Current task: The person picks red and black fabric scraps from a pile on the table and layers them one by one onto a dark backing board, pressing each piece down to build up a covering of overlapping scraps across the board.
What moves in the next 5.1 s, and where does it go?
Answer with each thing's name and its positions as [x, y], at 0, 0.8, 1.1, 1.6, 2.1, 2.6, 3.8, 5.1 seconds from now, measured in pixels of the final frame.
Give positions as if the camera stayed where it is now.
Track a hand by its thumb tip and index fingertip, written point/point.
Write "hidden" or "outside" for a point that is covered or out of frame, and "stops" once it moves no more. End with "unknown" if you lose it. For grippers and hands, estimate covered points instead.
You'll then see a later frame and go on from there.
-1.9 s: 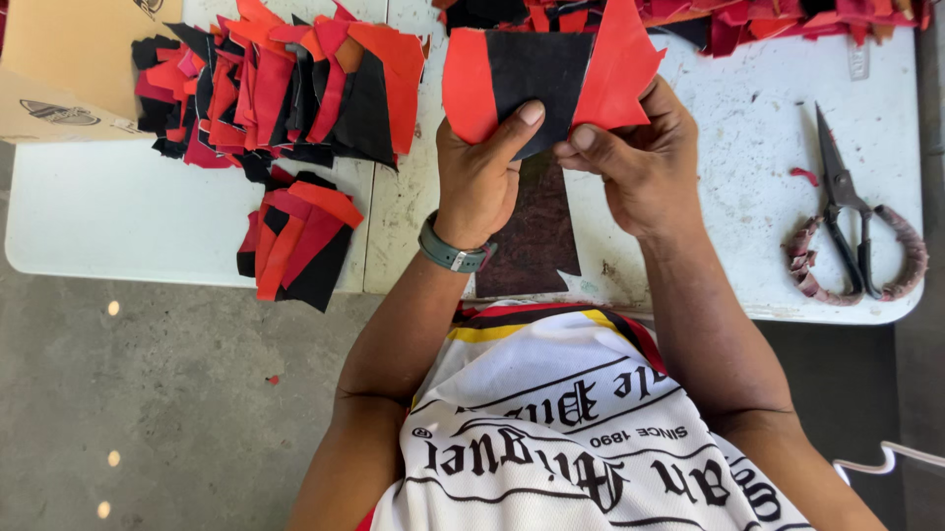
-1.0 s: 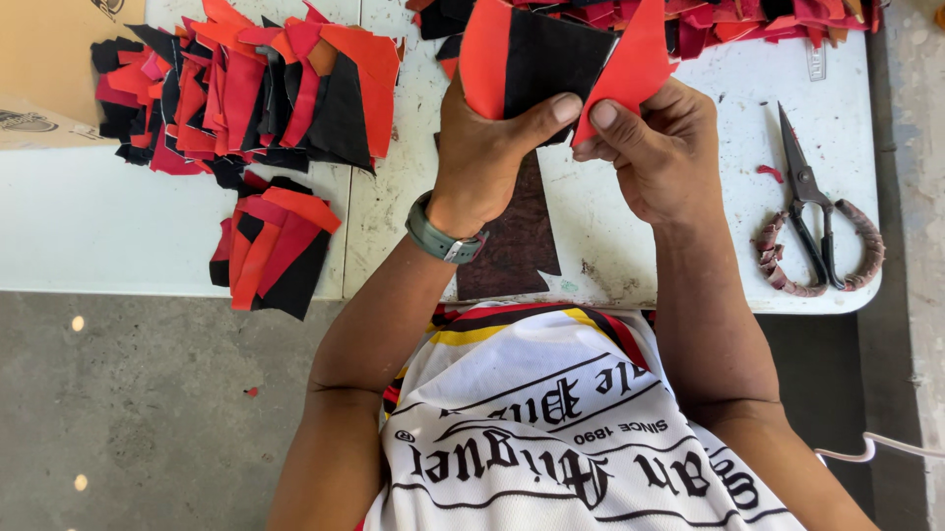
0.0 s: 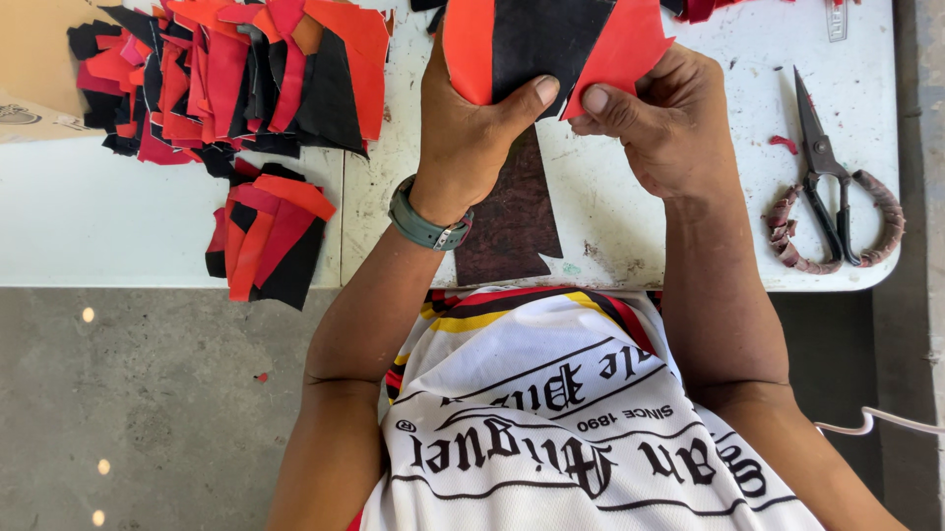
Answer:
red-black-red patchwork piece: [543, 44] [539, 46] [538, 47] [536, 48] [533, 104] [536, 159] [546, 163] [529, 135]
left hand: [551, 89]/[507, 17] [547, 98]/[520, 34] [546, 100]/[521, 43] [545, 98]/[519, 48] [533, 152]/[523, 91] [540, 142]/[548, 110] [554, 124]/[556, 125] [526, 105]/[530, 104]
right hand: [594, 94]/[592, 73] [583, 89]/[587, 72] [567, 106]/[581, 77] [561, 105]/[575, 77] [561, 144]/[561, 105] [576, 153]/[585, 125] [585, 119]/[588, 121] [606, 73]/[576, 70]

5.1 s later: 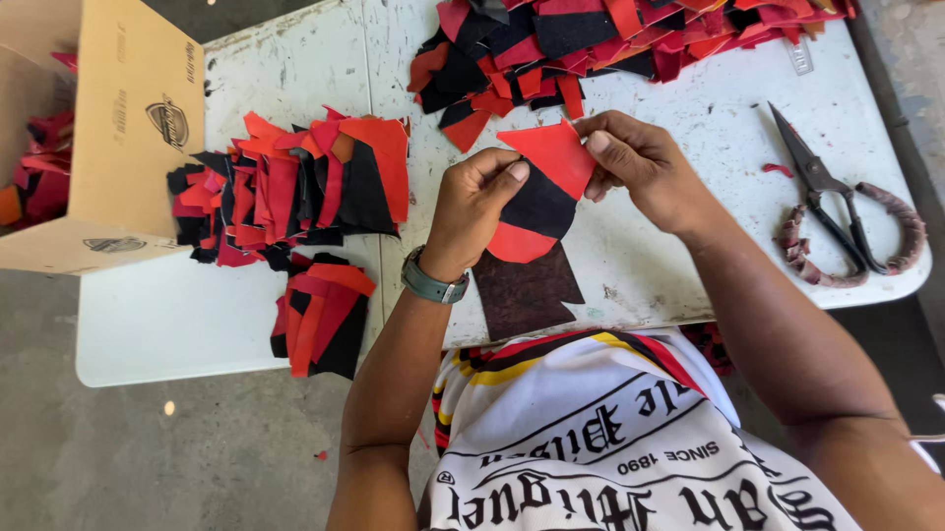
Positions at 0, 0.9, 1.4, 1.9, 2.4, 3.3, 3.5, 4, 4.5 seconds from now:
red-black-red patchwork piece: [537, 198] [517, 208] [521, 219] [515, 213] [519, 214] [514, 217] [506, 213] [441, 224] [352, 301]
left hand: [531, 173]/[534, 171] [520, 225]/[514, 182] [533, 228]/[530, 196] [536, 226]/[532, 195] [533, 226]/[528, 195] [532, 226]/[529, 196] [530, 227]/[516, 183] [426, 215]/[415, 201] [391, 314]/[353, 288]
right hand: [594, 136]/[570, 138] [593, 179]/[588, 175] [546, 167]/[549, 169] [550, 190]/[549, 187] [547, 172]/[548, 175] [540, 235]/[546, 193] [522, 225]/[531, 176] [558, 285]/[552, 235] [560, 276]/[557, 226]

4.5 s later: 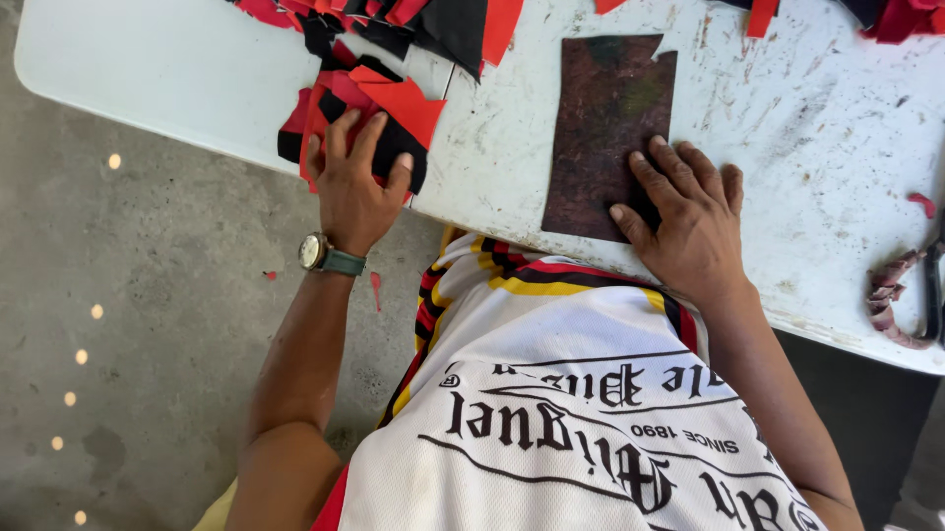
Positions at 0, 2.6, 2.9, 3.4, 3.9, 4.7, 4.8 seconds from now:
black and crimson patchwork piece: hidden outside [614, 162] [608, 195] [601, 181] [593, 183] [594, 181]
orange-red fabric strip: hidden hidden [644, 84] [637, 104] [641, 120] [771, 76] [727, 81]
left hand: [412, 169]/[382, 120] outside [641, 88]/[656, 91] [619, 155]/[634, 115] [615, 143]/[616, 120] [607, 141]/[610, 119] [604, 141]/[611, 120]
right hand: [614, 210]/[638, 156] outside [687, 89]/[654, 97] [681, 94]/[699, 81] [665, 124]/[666, 120] [764, 69]/[761, 53] [741, 83]/[738, 64]

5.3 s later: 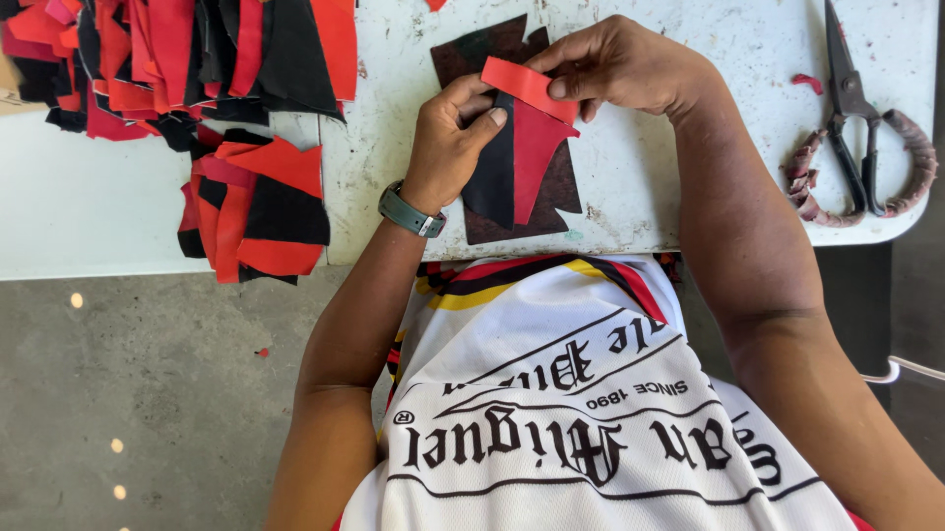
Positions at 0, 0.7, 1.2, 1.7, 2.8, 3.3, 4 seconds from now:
left hand: [503, 113]/[504, 80] [499, 120]/[498, 83] [503, 121]/[496, 82] [499, 96]/[492, 98] [474, 88]/[488, 100] [519, 133]/[499, 88] [515, 130]/[488, 72]
right hand: [554, 97]/[528, 76] [570, 102]/[547, 77] [565, 103]/[548, 78] [576, 47]/[553, 62] [555, 94]/[538, 71] [557, 95]/[543, 66] [560, 91]/[547, 72]

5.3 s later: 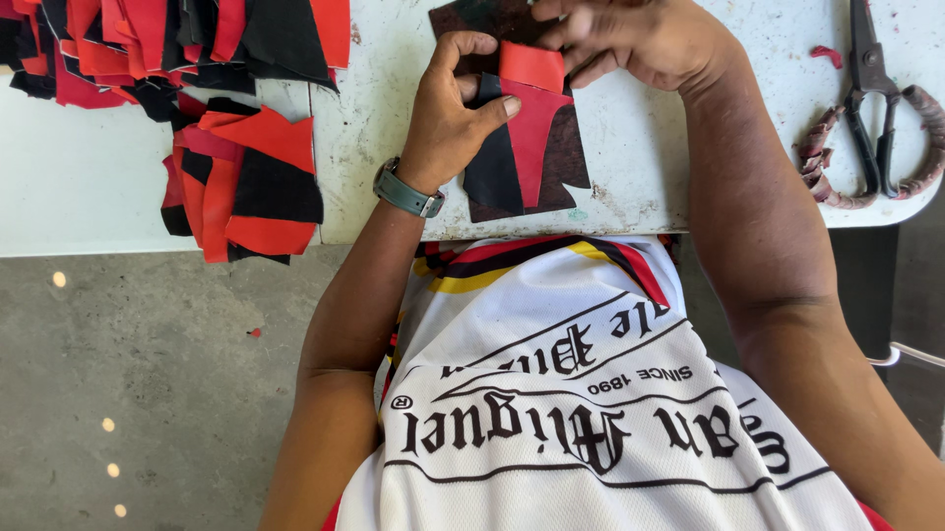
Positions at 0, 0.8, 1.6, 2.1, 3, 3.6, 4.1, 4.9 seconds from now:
black and crimson patchwork piece: [514, 145] [513, 142] [513, 143] [512, 143] [513, 140] [508, 140] outside outside
orange-red fabric strip: [532, 66] [529, 64] [527, 67] [527, 66] [528, 64] [525, 65] outside [554, 25]
left hand: [517, 102]/[490, 43] [515, 103]/[486, 41] [516, 101]/[487, 42] [514, 101]/[488, 44] [513, 98]/[483, 41] [514, 100]/[485, 41] [520, 29]/[519, 1] outside
right hand: [578, 24]/[549, 13] [562, 55]/[549, 45] [558, 58]/[545, 48] [564, 58]/[547, 39] [558, 64]/[553, 47] [559, 94]/[538, 64] [555, 11]/outside [556, 32]/[573, 32]

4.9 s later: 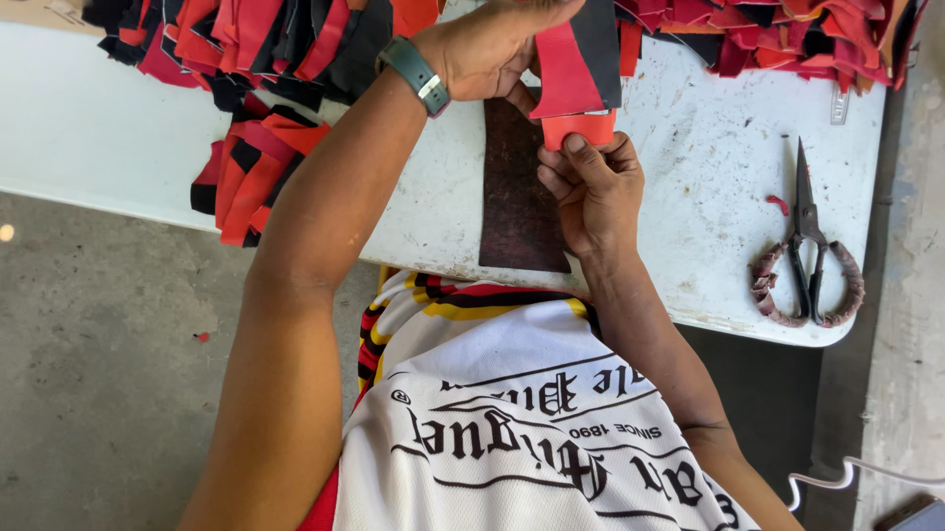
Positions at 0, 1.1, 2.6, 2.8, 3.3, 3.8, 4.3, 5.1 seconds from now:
black and crimson patchwork piece: [577, 56] [531, 65] [515, 84] [519, 86] [520, 93] [543, 101] [516, 115] [550, 146]
orange-red fabric strip: [577, 130] [626, 104] [602, 120] [599, 123] [594, 127] [612, 148] [600, 137] [609, 155]
left hand: outside/[588, 53] [561, 123]/[560, 92] [549, 129]/[546, 107] [554, 130]/[549, 111] [554, 134]/[551, 111] [555, 170]/[561, 135] [567, 167]/[567, 126] [560, 165]/[588, 114]
right hand: [577, 136]/[590, 140] [592, 137]/[604, 122] [584, 133]/[603, 120] [588, 133]/[604, 123] [571, 153]/[581, 133] [578, 178]/[573, 161] [565, 163]/[569, 129] [605, 159]/[620, 149]

